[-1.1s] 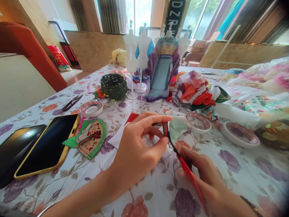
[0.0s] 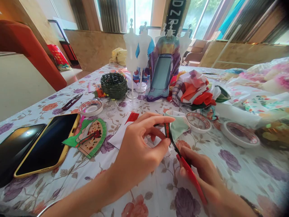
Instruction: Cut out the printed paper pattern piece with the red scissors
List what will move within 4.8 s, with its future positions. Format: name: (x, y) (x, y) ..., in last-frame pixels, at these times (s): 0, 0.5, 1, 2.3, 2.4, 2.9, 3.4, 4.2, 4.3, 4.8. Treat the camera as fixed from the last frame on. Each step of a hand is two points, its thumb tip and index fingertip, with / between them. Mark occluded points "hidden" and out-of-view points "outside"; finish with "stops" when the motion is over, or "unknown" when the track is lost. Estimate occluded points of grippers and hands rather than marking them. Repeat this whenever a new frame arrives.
narrow red and green printed paper pattern piece: (167, 130) (167, 130) (167, 130) (166, 130) (166, 130) (167, 129) (170, 132) (171, 133) stops
left hand: (169, 140)/(179, 125) (169, 140)/(179, 125) (169, 141)/(180, 125) (169, 132)/(182, 124) (169, 133)/(182, 124) (171, 134)/(184, 122) (173, 139)/(183, 126) (175, 140)/(184, 127) stops

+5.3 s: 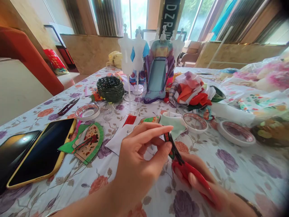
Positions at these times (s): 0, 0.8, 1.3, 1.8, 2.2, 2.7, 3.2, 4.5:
left hand: (172, 144)/(180, 131) (172, 145)/(181, 131) (172, 145)/(183, 133) (173, 147)/(184, 133) (170, 143)/(183, 134) (167, 139)/(178, 133) (168, 141)/(179, 134) (168, 142)/(179, 133)
right hand: (185, 173)/(185, 183) (186, 174)/(187, 180) (186, 175)/(186, 183) (191, 177)/(179, 180) (187, 177)/(182, 183) (184, 175)/(187, 182) (183, 175)/(189, 183) (185, 173)/(191, 182)

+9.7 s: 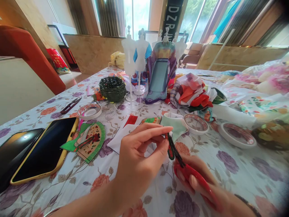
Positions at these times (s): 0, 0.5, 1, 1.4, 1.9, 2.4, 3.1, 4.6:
left hand: (170, 142)/(184, 133) (172, 143)/(182, 132) (170, 142)/(181, 131) (171, 143)/(181, 132) (171, 144)/(182, 133) (172, 144)/(183, 133) (171, 143)/(182, 132) (167, 142)/(174, 129)
right hand: (189, 177)/(193, 183) (189, 176)/(188, 181) (188, 178)/(191, 182) (188, 178)/(190, 185) (187, 177)/(186, 183) (187, 176)/(188, 183) (189, 173)/(191, 186) (185, 173)/(180, 181)

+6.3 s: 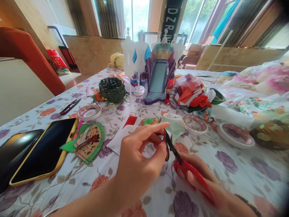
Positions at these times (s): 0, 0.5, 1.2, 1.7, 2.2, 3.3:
narrow red and green printed paper pattern piece: (166, 142) (166, 142) (165, 141) (165, 132) (163, 132) (166, 132)
left hand: (165, 144)/(173, 127) (164, 144)/(172, 127) (163, 144)/(169, 126) (158, 134)/(165, 125) (159, 134)/(161, 126) (162, 124)/(161, 125)

